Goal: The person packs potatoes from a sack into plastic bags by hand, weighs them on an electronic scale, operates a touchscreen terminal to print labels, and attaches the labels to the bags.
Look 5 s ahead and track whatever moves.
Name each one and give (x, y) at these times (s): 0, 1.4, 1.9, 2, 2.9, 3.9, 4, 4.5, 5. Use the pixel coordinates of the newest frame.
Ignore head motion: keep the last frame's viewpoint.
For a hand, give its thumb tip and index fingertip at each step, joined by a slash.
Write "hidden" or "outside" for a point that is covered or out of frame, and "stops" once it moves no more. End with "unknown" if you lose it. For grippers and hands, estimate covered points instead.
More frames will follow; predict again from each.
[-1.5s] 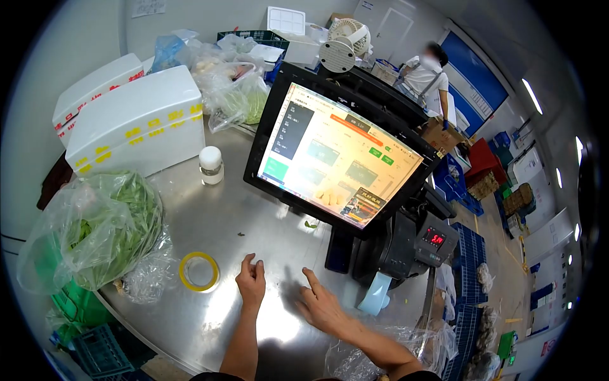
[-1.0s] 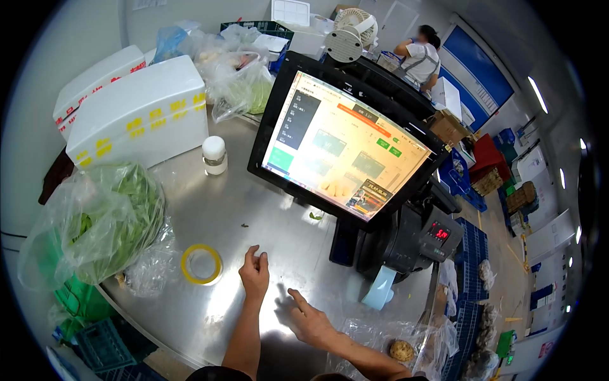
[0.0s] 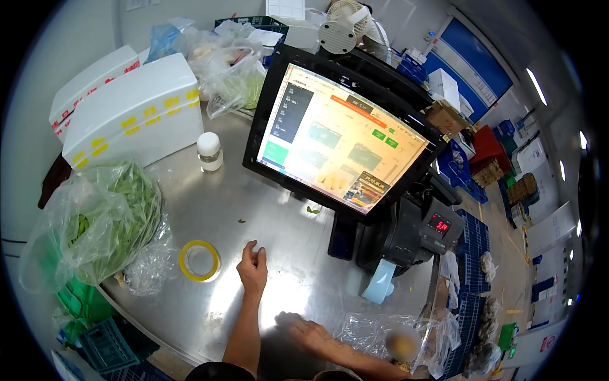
clear plastic bag of potatoes: (440, 343) (464, 356) (453, 347) (460, 345) (462, 350) (437, 347) (434, 346) (436, 350) (426, 349)
left hand: (262, 250)/(256, 243) (459, 353)/(467, 342) (446, 340)/(458, 334) (453, 340)/(462, 336) (471, 331)/(469, 331) (461, 317)/(452, 325) (453, 314)/(444, 323) (460, 334)/(458, 335) (443, 318)/(444, 319)
right hand: (289, 337)/(287, 328) (438, 366)/(432, 368) (453, 370)/(448, 367) (458, 368)/(455, 368) (484, 362)/(476, 366) (457, 344)/(452, 340) (458, 349)/(453, 344) (447, 350)/(444, 354) (427, 363)/(429, 359)

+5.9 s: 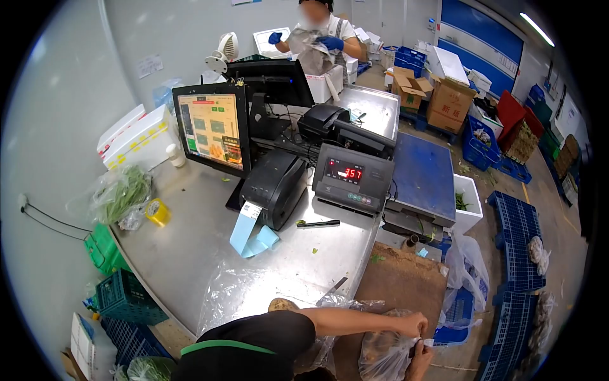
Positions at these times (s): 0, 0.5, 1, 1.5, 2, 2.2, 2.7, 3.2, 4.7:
clear plastic bag of potatoes: (385, 351) (388, 353) (388, 345) (395, 341) stops
light blue label backing strip: (249, 236) (249, 236) (249, 236) (250, 236) (237, 234) (235, 233) (235, 235) (241, 239) (249, 231)
left hand: (419, 335)/(422, 332) (415, 314)/(414, 314) (410, 313)/(420, 301) (246, 228)/(237, 215) (239, 224)/(245, 218) (237, 222)/(243, 218) (237, 213)/(244, 205) (240, 220)/(247, 210) (240, 223)/(247, 217)
right hand: (419, 342)/(413, 344) (381, 360)/(389, 366) (399, 348)/(404, 352) (306, 288)/(310, 275) (228, 221)/(228, 210) (224, 213)/(224, 202) (228, 204)/(228, 198) (233, 207)/(233, 200) (239, 220)/(240, 213)

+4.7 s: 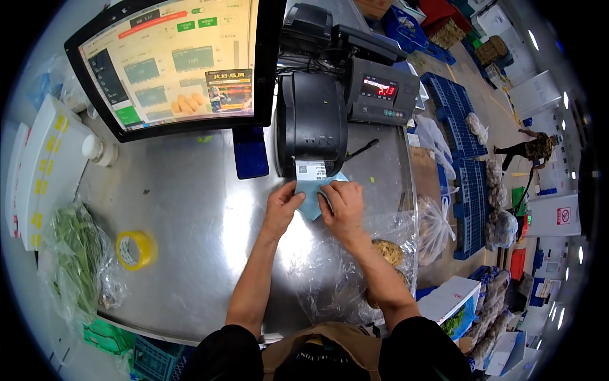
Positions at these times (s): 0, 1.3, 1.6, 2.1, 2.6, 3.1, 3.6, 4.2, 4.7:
clear plastic bag of potatoes: (431, 229) (431, 229) (431, 229) (431, 229) (431, 229) (439, 235) (442, 234) (480, 215) (527, 199)
white printed label: (310, 170) (413, 206) (460, 260) (445, 242) (450, 241) (450, 241) (444, 240) (477, 233) (520, 207)
left hand: (304, 195)/(306, 183) (291, 210)/(289, 195) (279, 232)/(274, 222) (403, 281)/(392, 273) (455, 260)/(453, 254) (456, 239)/(451, 229) (460, 225)/(454, 226) (494, 193)/(494, 200) (537, 185)/(535, 192)
right hand: (322, 197)/(325, 187) (422, 209)/(424, 206) (467, 265)/(465, 264) (451, 243)/(453, 243) (455, 248)/(461, 242) (459, 264)/(458, 260) (474, 269)/(472, 266) (492, 243)/(491, 240) (522, 195)/(524, 188)

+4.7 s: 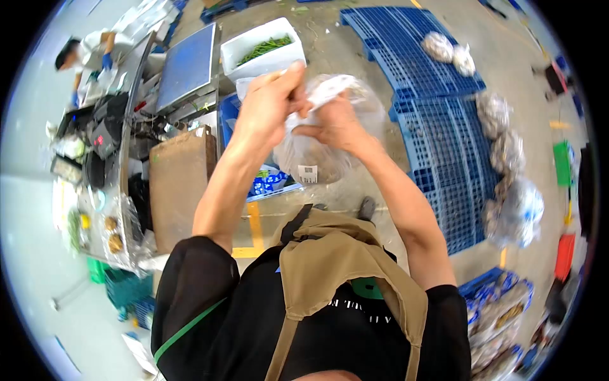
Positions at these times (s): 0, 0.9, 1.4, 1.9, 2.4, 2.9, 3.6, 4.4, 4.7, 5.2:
clear plastic bag of potatoes: (328, 138) (382, 149) (399, 158) (416, 133) (442, 72) (435, 74) stops
white printed label: (307, 173) (377, 151) (385, 141) hidden hidden hidden hidden hidden hidden hidden
left hand: (297, 61)/(294, 93) (348, 74)/(351, 85) (297, 174)/(301, 178) (341, 163)/(341, 169) (367, 154)/(367, 162) (373, 151)/(373, 158) (325, 282)/(328, 278) (215, 336)/(217, 332) (188, 339)/(190, 337) (118, 304)/(120, 302)
right hand: (301, 131)/(303, 107) (419, 103)/(413, 102) (415, 128)/(418, 129) (431, 113)/(432, 116) (436, 79)/(434, 80) (412, 126)/(413, 130) (342, 177)/(344, 177) (189, 282)/(192, 280) (165, 303)/(168, 302) (148, 265)/(153, 267)

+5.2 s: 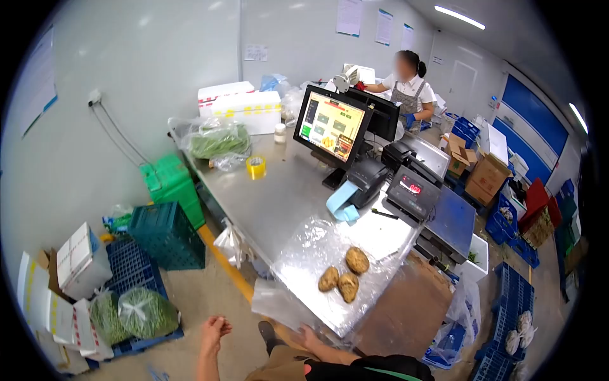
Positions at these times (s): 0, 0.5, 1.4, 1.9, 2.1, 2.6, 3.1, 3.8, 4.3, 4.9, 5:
clear plastic bag: hidden hidden hidden hidden (261, 280) (266, 295) (240, 329) outside outside outside outside
left hand: (221, 319)/(224, 319) (216, 275)/(218, 279) (238, 208)/(240, 212) (260, 226)/(266, 237) (251, 253)/(268, 260) (235, 296)/(247, 301) (204, 346)/(205, 349) outside outside outside outside
right hand: (300, 323)/(297, 327) (305, 305)/(302, 308) (297, 302)/(294, 305) (266, 339)/(263, 340) (271, 305)/(259, 303) (260, 308)/(254, 310) (224, 369)/(220, 370) outside outside outside unknown

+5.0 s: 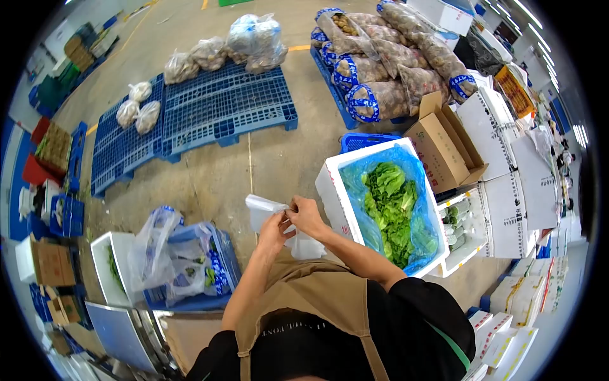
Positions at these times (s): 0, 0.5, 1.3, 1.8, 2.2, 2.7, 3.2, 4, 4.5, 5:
clear plastic bag: (278, 222) (294, 130) (340, 57) (355, 35) (354, 28) (350, 32) (355, 26) (349, 30) stops
handful of large potatoes: hidden hidden hidden (342, 35) (342, 35) (342, 35) (342, 35) (342, 35) (352, 25) (355, 37)
left hand: (282, 211)/(288, 210) (264, 125)/(269, 122) (315, 53)/(317, 51) (339, 24)/(338, 27) (344, 27)/(342, 30) (341, 31)/(340, 33) (340, 25)/(342, 26) (346, 30)/(345, 29) (344, 32)/(347, 34) (351, 32)/(353, 33)
right hand: (289, 209)/(294, 208) (336, 132)/(336, 133) (368, 58)/(367, 54) (381, 37)/(382, 38) (355, 21)/(356, 18) (349, 39)/(346, 34) (359, 43)/(358, 45) (341, 34)/(346, 41) (355, 27)/(356, 31) (354, 41)/(354, 41)

